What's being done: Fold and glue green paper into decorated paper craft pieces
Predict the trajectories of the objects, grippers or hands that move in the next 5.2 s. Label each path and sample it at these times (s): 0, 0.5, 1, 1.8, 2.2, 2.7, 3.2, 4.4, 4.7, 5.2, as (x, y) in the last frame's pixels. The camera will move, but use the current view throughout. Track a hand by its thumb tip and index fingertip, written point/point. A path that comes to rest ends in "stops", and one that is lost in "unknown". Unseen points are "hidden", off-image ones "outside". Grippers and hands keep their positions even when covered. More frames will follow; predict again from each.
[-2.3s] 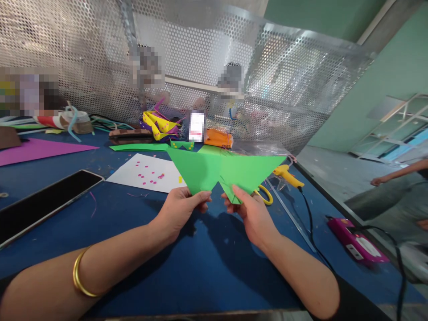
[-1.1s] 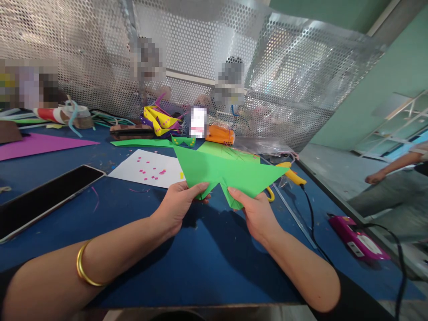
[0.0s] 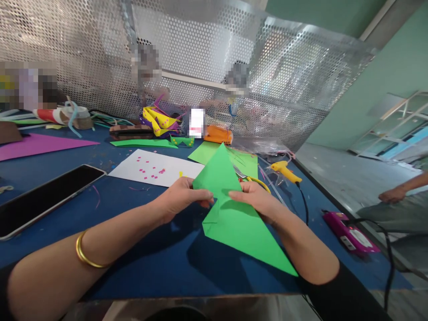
folded green paper with notched top: (233, 210) (221, 208) (201, 227) (202, 253) (202, 252) (205, 251) (203, 250) (209, 246) (207, 246) (205, 243)
left hand: (218, 194)/(213, 201) (220, 186)/(214, 195) (217, 212)/(199, 216) outside/(211, 246) outside/(210, 245) (221, 320)/(213, 238) (215, 320)/(207, 242) (207, 270)/(211, 259) (203, 263)/(206, 269) (200, 263)/(204, 269)
right hand: (228, 191)/(228, 192) (236, 175)/(227, 195) (227, 234)/(210, 214) (193, 296)/(204, 242) (206, 273)/(210, 234) (214, 248)/(219, 220) (208, 243)/(211, 215) (224, 270)/(213, 265) (219, 267)/(213, 267) (215, 264)/(211, 270)

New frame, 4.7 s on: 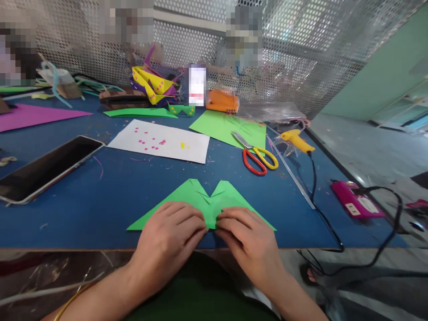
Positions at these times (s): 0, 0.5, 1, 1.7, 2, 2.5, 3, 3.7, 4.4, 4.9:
left hand: (205, 224)/(208, 229) (203, 225)/(206, 229) (204, 217)/(202, 226) (203, 216)/(199, 225) (206, 242)/(210, 229) (213, 255)/(212, 225) (211, 255)/(219, 237) (217, 255)/(222, 228) (218, 256)/(223, 226) (238, 273)/(232, 229)
right hand: (220, 228)/(214, 227) (217, 225)/(214, 229) (218, 223)/(217, 232) (220, 222)/(221, 229) (221, 222)/(221, 229) (221, 223)/(222, 229) (224, 222)/(225, 229) (233, 223)/(236, 231) (241, 223)/(245, 231) (241, 223)/(245, 230)

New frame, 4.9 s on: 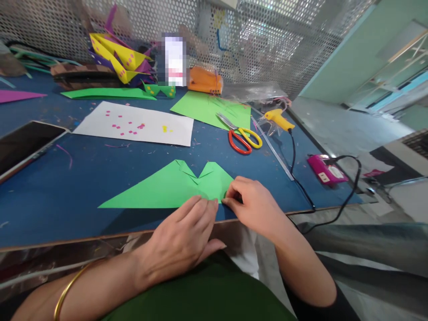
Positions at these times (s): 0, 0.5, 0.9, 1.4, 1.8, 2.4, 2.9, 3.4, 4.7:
left hand: (226, 240)/(220, 205) (228, 229)/(223, 206) (224, 224)/(223, 205) (230, 227)/(231, 207) (228, 225)/(230, 209) (235, 230)/(235, 203) (234, 230)/(237, 203) stops
right hand: (228, 199)/(232, 205) (229, 199)/(233, 204) (234, 199)/(240, 205) (235, 199)/(240, 204) (238, 197)/(243, 203) (242, 197)/(246, 202) (242, 196)/(247, 201) (247, 195)/(252, 201) (246, 220)/(243, 200)

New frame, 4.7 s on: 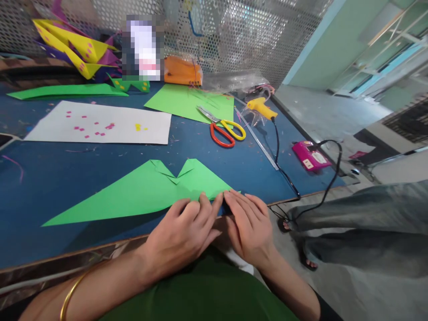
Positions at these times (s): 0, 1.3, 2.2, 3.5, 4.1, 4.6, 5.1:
folded green paper with notched top: (171, 191) (170, 192) (172, 191) (169, 193) (168, 192) (182, 162) (174, 168)
left hand: (216, 226)/(220, 197) (148, 212)/(155, 214) (153, 204)/(155, 213) (138, 207)/(140, 217) (138, 208)/(142, 217) (149, 168)/(158, 149) (231, 91)/(228, 90)
right hand: (230, 217)/(225, 197) (179, 237)/(180, 205) (173, 238)/(172, 210) (161, 239)/(159, 212) (151, 241)/(151, 211) (172, 187)/(170, 189) (167, 197)/(162, 181)

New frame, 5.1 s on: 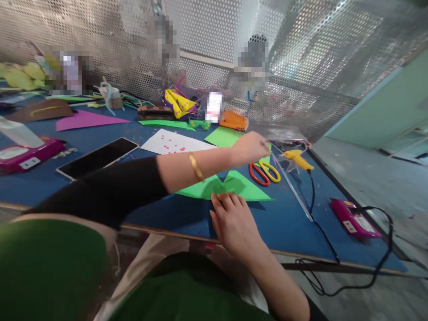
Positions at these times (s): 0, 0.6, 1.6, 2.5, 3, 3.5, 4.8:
left hand: (281, 145)/(277, 142) (197, 195)/(196, 200) (192, 193)/(188, 198) (190, 192)/(185, 198) (189, 192)/(185, 198) (187, 191)/(184, 198) (179, 192)/(177, 197)
right hand: (213, 208)/(211, 194) (210, 217)/(209, 195) (206, 215)/(203, 198) (203, 217)/(200, 198) (201, 219)/(197, 198) (196, 220)/(194, 198) (197, 220)/(192, 198)

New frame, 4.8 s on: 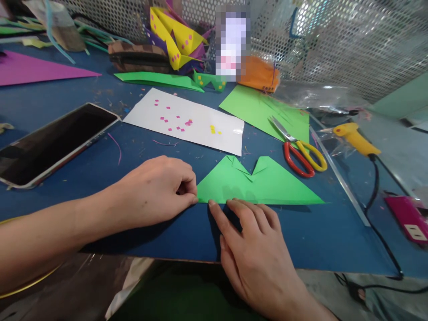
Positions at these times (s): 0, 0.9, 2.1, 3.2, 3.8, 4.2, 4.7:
left hand: (190, 193)/(188, 201) (190, 193)/(186, 201) (187, 193)/(186, 200) (176, 195)/(170, 203) (186, 194)/(169, 199) (184, 195)/(168, 196) (207, 187)/(200, 193)
right hand: (222, 237)/(211, 203) (217, 235)/(205, 200) (215, 237)/(200, 202) (211, 240)/(196, 204) (207, 239)/(191, 205) (213, 241)/(206, 203) (245, 224)/(240, 195)

